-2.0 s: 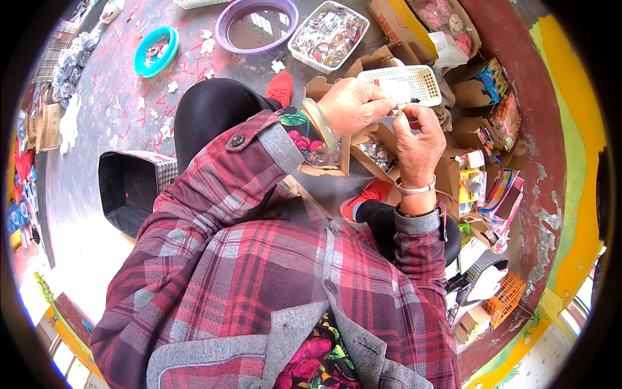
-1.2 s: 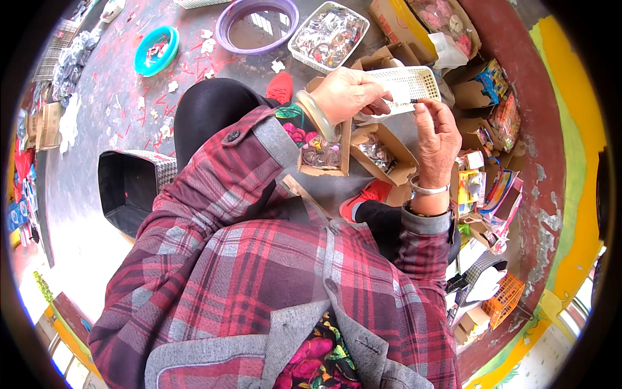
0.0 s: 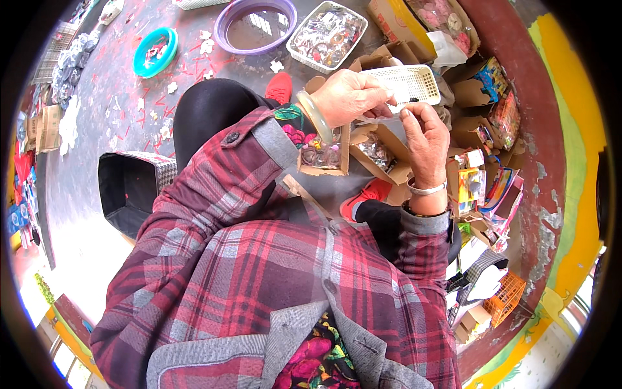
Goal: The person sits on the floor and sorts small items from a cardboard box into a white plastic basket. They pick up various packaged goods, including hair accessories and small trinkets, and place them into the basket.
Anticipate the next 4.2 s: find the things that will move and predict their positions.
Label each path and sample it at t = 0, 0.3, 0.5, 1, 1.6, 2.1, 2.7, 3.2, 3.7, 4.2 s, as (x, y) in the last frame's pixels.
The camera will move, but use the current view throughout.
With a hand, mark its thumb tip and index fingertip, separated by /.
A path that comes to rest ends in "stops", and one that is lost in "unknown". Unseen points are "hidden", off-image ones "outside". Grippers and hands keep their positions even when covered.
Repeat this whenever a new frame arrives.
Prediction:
small clear plastic bag: (393, 113) (396, 115) (397, 111) (397, 115) (387, 111) (373, 85) (352, 56) (356, 60) (359, 62) (366, 64)
left hand: (389, 92)/(394, 103) (392, 96)/(395, 107) (392, 93)/(396, 104) (393, 109)/(396, 109) (378, 110)/(383, 109) (353, 73)/(359, 71) (331, 53)/(340, 49) (335, 49)/(344, 45) (343, 54)/(350, 52) (349, 58)/(356, 56)
right hand: (405, 114)/(405, 112) (412, 122)/(414, 121) (441, 113)/(437, 112) (406, 115)/(405, 110) (393, 117)/(397, 110) (385, 95)/(388, 88) (308, 146)/(308, 143) (318, 142)/(322, 142) (312, 139)/(313, 138) (317, 141)/(319, 140)

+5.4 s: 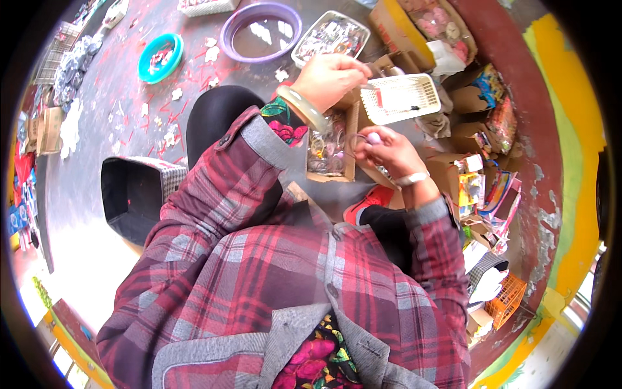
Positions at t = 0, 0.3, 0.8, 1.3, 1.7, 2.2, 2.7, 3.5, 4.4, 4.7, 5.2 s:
small clear plastic bag: (372, 86) (381, 119) (377, 175) (381, 207) (382, 218) (382, 211) (381, 214) (379, 213) (380, 215) (382, 204) (382, 213)
brown hair tie with lilac bead: (366, 141) (359, 263) (389, 243) (392, 211) (390, 218) (393, 211) (392, 217) (389, 218) (387, 210) stops
left hand: (361, 77)/(368, 77) (373, 113)/(381, 114) (375, 163)/(379, 162) (381, 197)/(382, 195) (385, 210)/(389, 205) (386, 197)/(393, 201) (387, 200)/(394, 201) (394, 190)/(400, 198) (391, 189)/(402, 190) (388, 177)/(400, 182) (394, 188)/(407, 188)
right hand: (366, 146)/(361, 138) (368, 267)/(358, 252) (397, 252)/(382, 227) (407, 226)/(406, 219) (400, 226)/(398, 225) (405, 232)/(412, 213) (419, 229)/(410, 228) (403, 234)/(399, 199) (407, 213)/(407, 202) (416, 218)/(419, 206) (397, 219)/(402, 203)

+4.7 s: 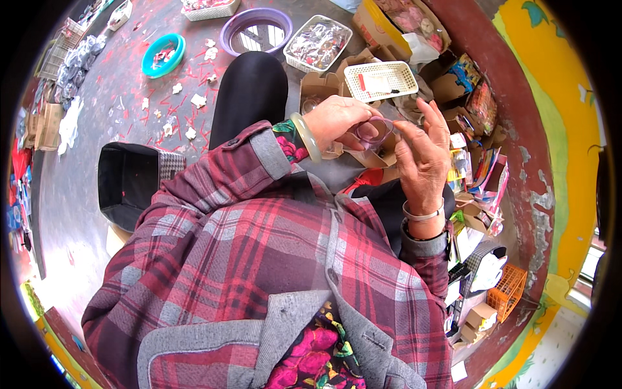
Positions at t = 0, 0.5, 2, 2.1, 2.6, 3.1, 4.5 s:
right hand: (399, 139)/(398, 123) (382, 145)/(383, 127) (383, 137)/(386, 119) (382, 138)/(384, 121) (380, 141)/(385, 119) (380, 139)/(382, 119) (391, 127)/(392, 125)

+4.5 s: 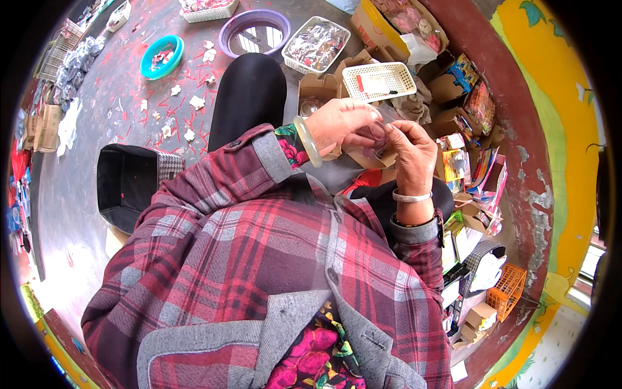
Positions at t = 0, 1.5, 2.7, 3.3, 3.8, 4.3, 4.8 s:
small clear plastic bag: (372, 142) (371, 149) (371, 139) (370, 145) (361, 136) (375, 139) (367, 144)
left hand: (372, 113)/(381, 122) (370, 117)/(381, 125) (374, 117)/(378, 121) (377, 123)/(379, 129) (360, 108)/(365, 115) (369, 108)/(372, 117) (371, 121)/(370, 126)
right hand: (390, 128)/(391, 126) (396, 137)/(392, 133) (395, 125)/(391, 121) (392, 137)/(391, 136) (405, 123)/(396, 125) (395, 128)/(392, 130) (393, 125)/(387, 127)

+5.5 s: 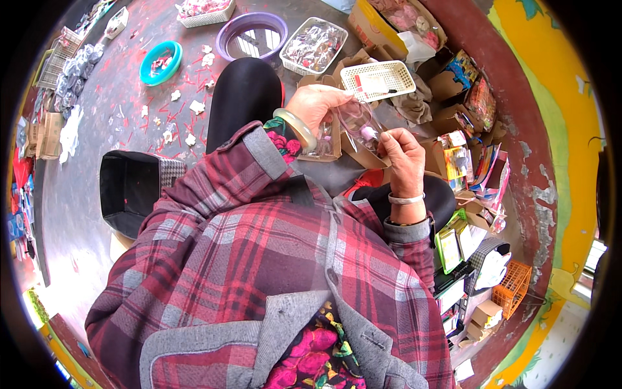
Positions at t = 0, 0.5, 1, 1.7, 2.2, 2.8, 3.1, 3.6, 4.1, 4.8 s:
small clear plastic bag: (363, 125) (382, 115) (386, 114) (381, 128) (379, 121) (370, 124) (370, 124) (351, 120) (318, 132) (318, 140)
brown hair tie with lilac bead: (361, 122) (380, 107) (386, 107) (380, 124) (379, 120) (368, 121) (368, 122) (348, 116) (317, 131) (319, 140)
left hand: (348, 93)/(354, 99) (372, 132)/(373, 139) (373, 141)/(375, 141) (356, 103)/(362, 117) (358, 92)/(366, 100) (360, 99)/(367, 105) (358, 98)/(367, 103) (344, 88)/(350, 95) (325, 24)/(334, 29) (353, 44)/(360, 52)
right hand: (385, 135)/(382, 139) (403, 130)/(399, 130) (408, 131)/(404, 134) (411, 137)/(406, 136) (396, 136)/(392, 128) (397, 128)/(388, 125) (401, 128)/(395, 124) (368, 124)/(368, 124) (325, 132)/(325, 134) (329, 137)/(321, 138)

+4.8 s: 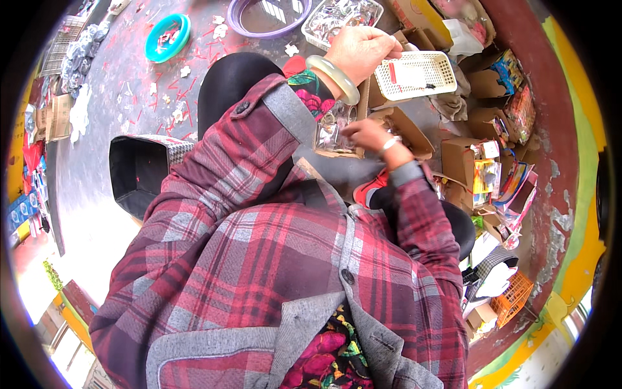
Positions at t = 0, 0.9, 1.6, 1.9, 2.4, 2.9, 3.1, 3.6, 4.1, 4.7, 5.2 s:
bunch of packaged hair ties: hidden (387, 133) (387, 133) (384, 131) (411, 130) (453, 128) (464, 138) (459, 141) (484, 134) (456, 156) (434, 136)
packaged lilac hair tie: hidden hidden hidden hidden hidden hidden hidden (476, 124) (480, 125) (443, 124) (437, 111)
left hand: (392, 40)/(399, 49) (394, 42)/(402, 53) (382, 48)/(390, 60) (385, 49)/(394, 61) (397, 61)/(404, 72) (415, 78)/(438, 97) (443, 85)/(462, 98) (449, 121)/(454, 109) (429, 96)/(442, 87) (400, 119)/(414, 113) (393, 105)/(405, 101)
right hand: (351, 135)/(343, 134) (405, 132)/(401, 133) (379, 127)/(378, 130) (382, 132)/(382, 135) (418, 131)/(419, 131) (467, 132)/(464, 129) (466, 135)/(464, 133) (479, 133)/(471, 132) (486, 136)/(479, 130) (467, 121)/(461, 120) (454, 114)/(450, 111)

